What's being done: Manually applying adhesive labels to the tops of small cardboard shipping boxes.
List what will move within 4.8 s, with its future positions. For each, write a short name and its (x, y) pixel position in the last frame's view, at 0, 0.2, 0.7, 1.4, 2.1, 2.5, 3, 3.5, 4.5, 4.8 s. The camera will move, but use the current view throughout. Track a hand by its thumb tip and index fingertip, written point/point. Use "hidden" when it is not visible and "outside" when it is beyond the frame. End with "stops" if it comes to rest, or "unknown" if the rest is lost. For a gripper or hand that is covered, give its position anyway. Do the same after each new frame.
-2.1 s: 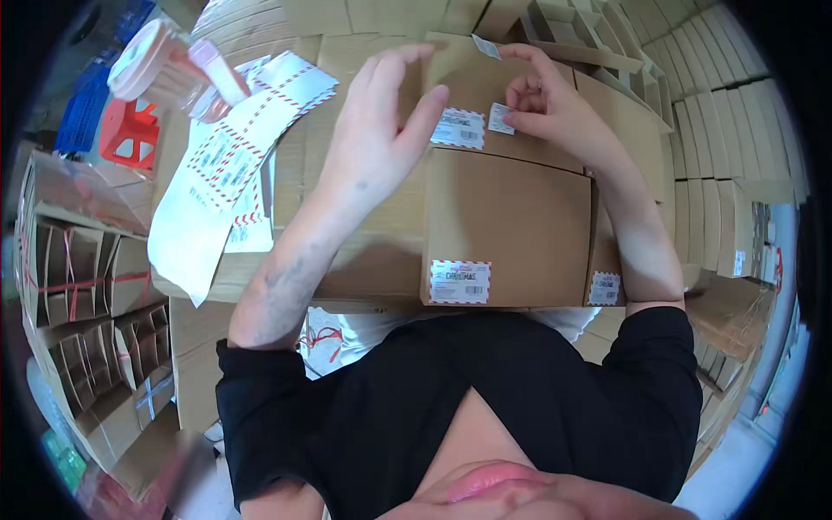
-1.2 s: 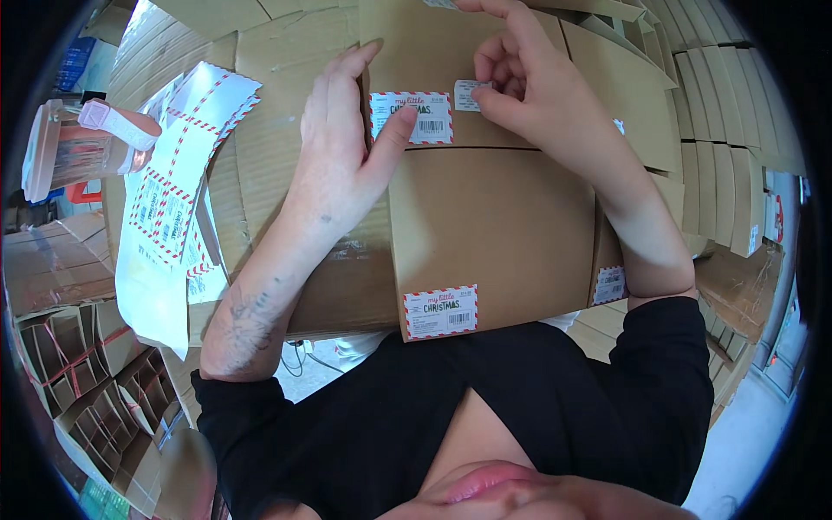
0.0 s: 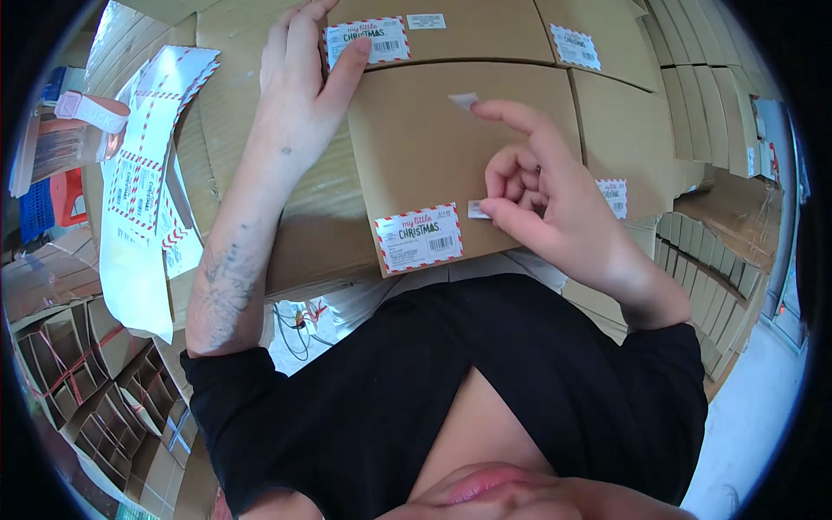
small white sticker: (463, 100) (456, 102) (439, 100) (535, 87) (567, 131) (603, 42) stops
left hand: (360, 40)/outside (363, 47)/outside (353, 46)/(330, 5) (359, 51)/(329, 7) (492, 96)/(531, 22) (456, 60)/(450, 13) (417, 47)/(410, 4) (418, 54)/(410, 8) (425, 54)/(413, 8) (429, 53)/(415, 5)
right hand: (496, 208)/(478, 112) (491, 207)/(471, 113) (487, 207)/(455, 115) (533, 122)/(540, 93) (579, 130)/(580, 114) (608, 47)/(608, 36) (598, 44)/(601, 40) (597, 48)/(584, 38) (622, 187)/(628, 189) (622, 189)/(625, 190)

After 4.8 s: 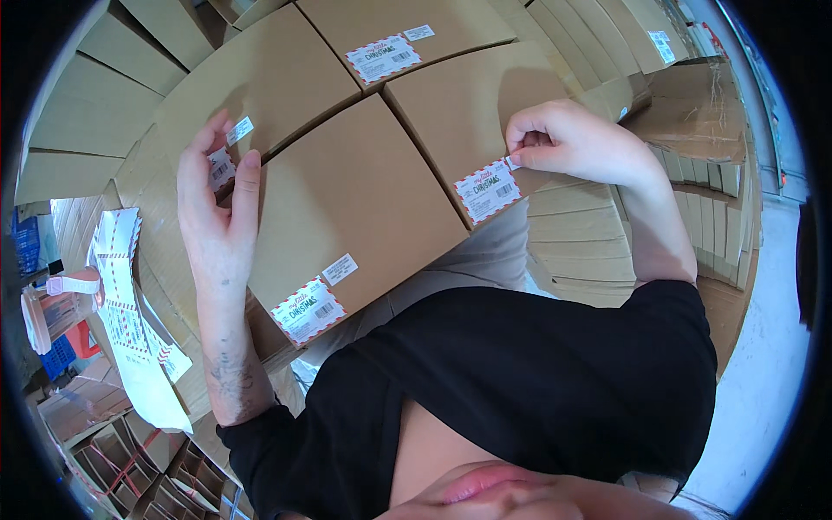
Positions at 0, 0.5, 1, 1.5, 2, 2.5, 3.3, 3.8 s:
brown cardboard box with Christmas label: (354, 211) (354, 211) (354, 211) (305, 215) (477, 60) outside outside (203, 52)
brown cardboard box with Christmas label: (400, 34) (400, 34) (400, 34) (400, 34) (422, 48) (441, 63) (335, 104) (261, 154)
brown cardboard box with Christmas label: (471, 123) (471, 123) (471, 123) (488, 127) (468, 79) (448, 37) (318, 82) (244, 138)
small white sticker: (339, 269) (339, 269) (339, 269) (297, 311) (499, 114) (423, 7) (285, 21) (186, 81)
small white sticker: (512, 162) (510, 162) (508, 152) (463, 168) hidden hidden hidden hidden
left hand: (251, 154)/(225, 120) (251, 153)/(226, 119) (208, 237)/(167, 218) (202, 325)/(151, 269) (445, 128)/(347, 58) outside/(333, 19) (83, 97)/(185, 45) (69, 182)/(130, 132)
right hand: (518, 160)/(524, 158) (516, 160)/(528, 154) (530, 132)/(547, 102) (539, 143)/(525, 101) (619, 127)/(579, 75) (545, 11)/(502, 7) (491, 29)/outside (315, 58)/outside

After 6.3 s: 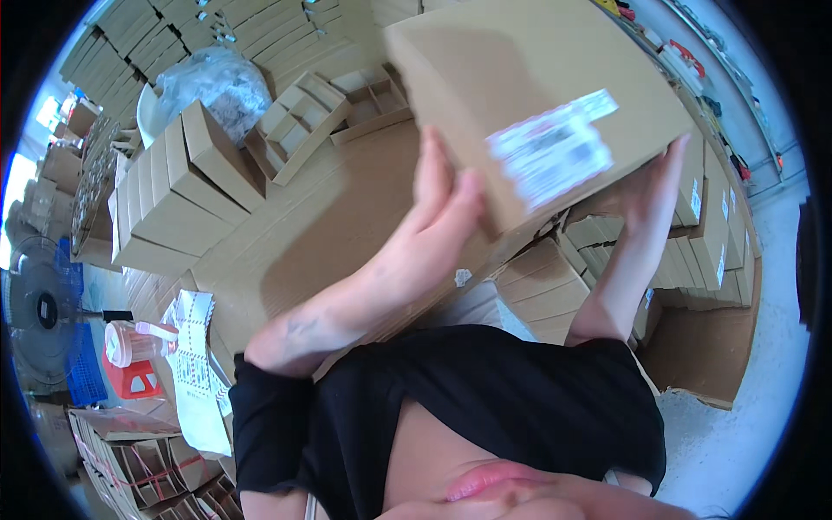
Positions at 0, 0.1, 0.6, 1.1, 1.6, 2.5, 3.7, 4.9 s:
brown cardboard box with Christmas label: (539, 104) (594, 78) (588, 55) stops
small white sticker: (594, 107) (643, 81) (626, 62) hidden hidden hidden hidden hidden
cardboard box with dividers: (374, 104) (374, 104) (374, 104) (376, 97) (419, 167) (434, 201) (439, 256) (439, 256)
cardboard box with dividers: (296, 126) (296, 126) (296, 126) (296, 126) (296, 126) (336, 188) (303, 333) (303, 333)
cardboard box with dividers: (224, 156) (224, 156) (224, 156) (224, 156) (224, 156) (224, 156) (224, 156) (299, 117)
cardboard box with dividers: (202, 179) (202, 179) (202, 179) (202, 179) (202, 179) (202, 179) (202, 179) (220, 137)
left hand: (466, 175)/(436, 136) (569, 153)/(504, 101) (429, 246)/(425, 269) (306, 400)/(304, 393) (311, 423)/(312, 425) (319, 144)/(326, 129) (287, 292)/(263, 257) (260, 169)/(217, 164)
right hand: (686, 133)/(653, 102) (703, 120)/(672, 99) (657, 95)/(644, 80) (374, 114)/(374, 102) (426, 208)/(425, 204) (394, 172)/(388, 169) (337, 203)/(330, 182) (341, 114)/(334, 94)

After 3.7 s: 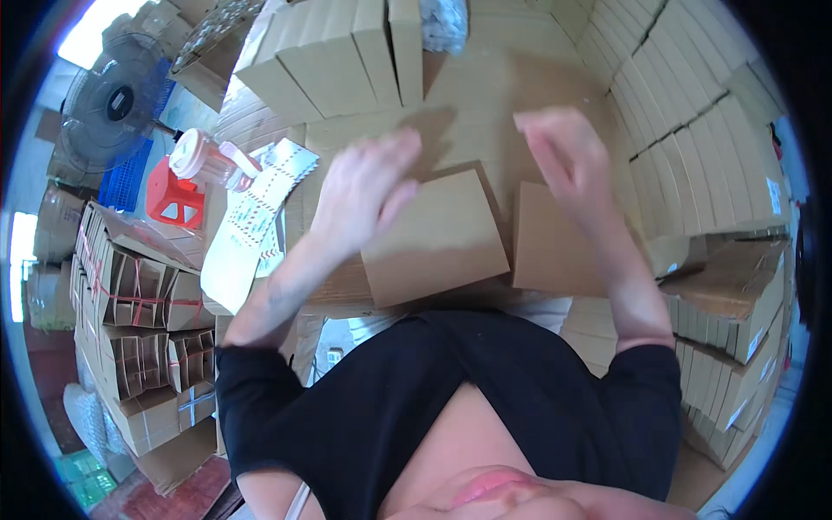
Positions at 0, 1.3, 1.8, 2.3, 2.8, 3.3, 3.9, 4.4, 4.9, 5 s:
cardboard box with dividers: (407, 49) (483, 52) (566, 106) (559, 118) (555, 102) (550, 119) (529, 133) (530, 132) (534, 148) (535, 148)
cardboard box with dividers: (374, 55) (407, 24) (483, 62) (476, 101) (437, 147) (414, 172) (412, 141) (408, 136) (422, 152) (418, 149)
cardboard box with dividers: (342, 58) (342, 58) (410, 45) (415, 64) stops
left hand: (412, 193)/(412, 146) (431, 72)/(392, 45) (465, 114)/(475, 97) (442, 139)/(454, 115) (421, 231)/(440, 204) (372, 136)/(369, 134) (389, 187)/(389, 166) (409, 180)/(396, 138) (405, 216)/(392, 158) (410, 212)/(398, 159)
right hand: (521, 141)/(520, 120) (524, 72)/(522, 52) (600, 131)/(602, 113) (548, 94)/(555, 73) (566, 67)/(561, 55) (553, 111)/(520, 80) (529, 177)/(524, 137) (498, 188)/(498, 137) (515, 209)/(510, 163) (514, 206)/(510, 157)

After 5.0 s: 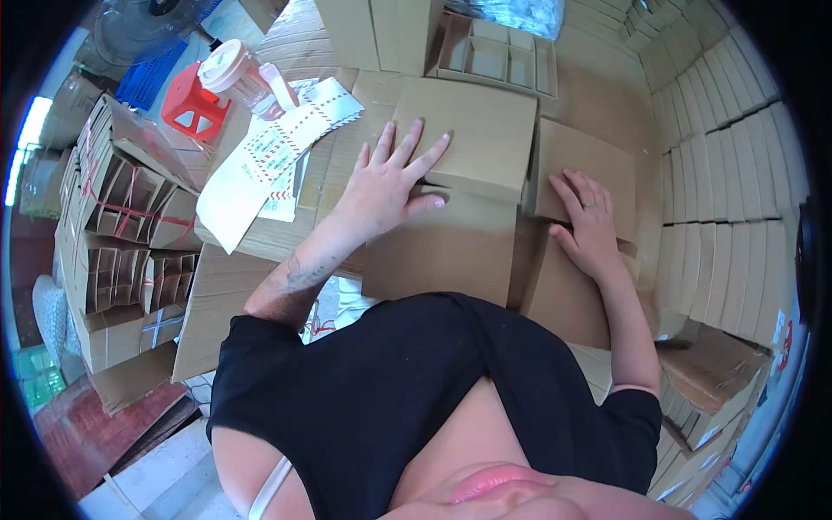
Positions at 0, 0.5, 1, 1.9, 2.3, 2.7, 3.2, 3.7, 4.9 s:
cardboard box with dividers: (572, 292) (567, 260) (553, 253) stops
cardboard box with dividers: (585, 179) (590, 160) stops
cardboard box with dividers: (468, 136) (481, 125) (522, 150) stops
red-striped Christmas label sheet: (299, 127) (299, 127) (295, 131) (341, 144) (439, 136) (442, 158) (436, 161) (424, 167) (438, 165)
left hand: (439, 198)/(446, 140) (471, 175)/(474, 147) (272, 137)/(255, 130) (318, 144)/(322, 130) (434, 115)/(448, 67) (411, 80)/(423, 83) (415, 89)/(419, 52) (409, 88)/(407, 44) (405, 103)/(433, 61)
right hand: (545, 227)/(556, 177) (543, 175)/(554, 139) (546, 171)/(556, 140) (547, 168)/(553, 137) (455, 105)/(437, 48) (454, 106)/(436, 73) (458, 109)/(451, 92) (464, 116)/(451, 110) (436, 118)/(435, 49)

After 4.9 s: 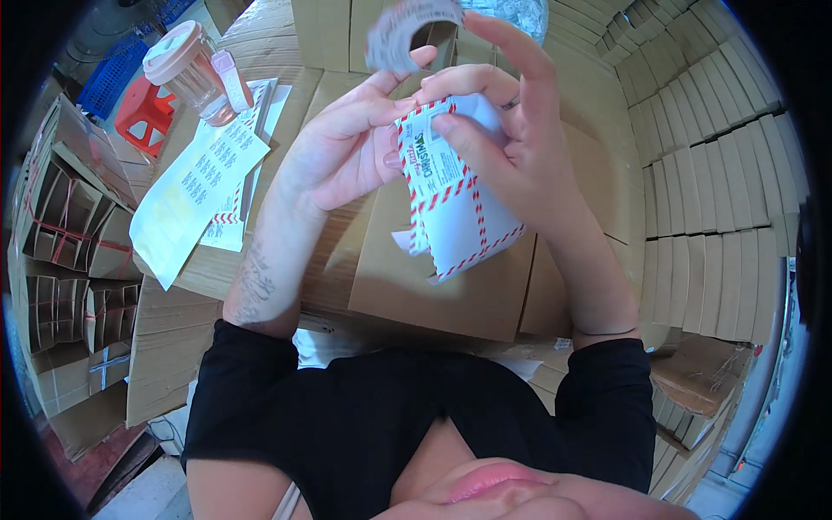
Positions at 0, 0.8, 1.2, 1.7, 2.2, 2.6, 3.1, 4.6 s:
red-striped Christmas label sheet: (455, 182) (456, 198) (450, 172) (456, 142) (429, 112) (476, 132) (526, 73) (452, 90)
white label backing strip: hidden hidden hidden hidden (430, 156) (311, 360) hidden hidden
red-striped Christmas label: (410, 31) (414, 123) (417, 58) hidden hidden hidden hidden hidden
red-striped Christmas label: (429, 149) (430, 172) (429, 152) (452, 7) (445, 7) outside outside hidden
left hand: (399, 100)/(432, 55) (383, 104)/(426, 59) (369, 91)/(417, 54) (397, 142)/(445, 95) (406, 133)/(369, 79) (296, 354)/(313, 336) (362, 342)/(370, 326) (443, 113)/(363, 13)
right hand: (444, 119)/(463, 25) (437, 129)/(427, 89) (454, 112)/(504, 34) (528, 58)/outside (511, 84)/outside (624, 56)/(713, 31) (640, 60)/(731, 41) (600, 60)/(745, 66)

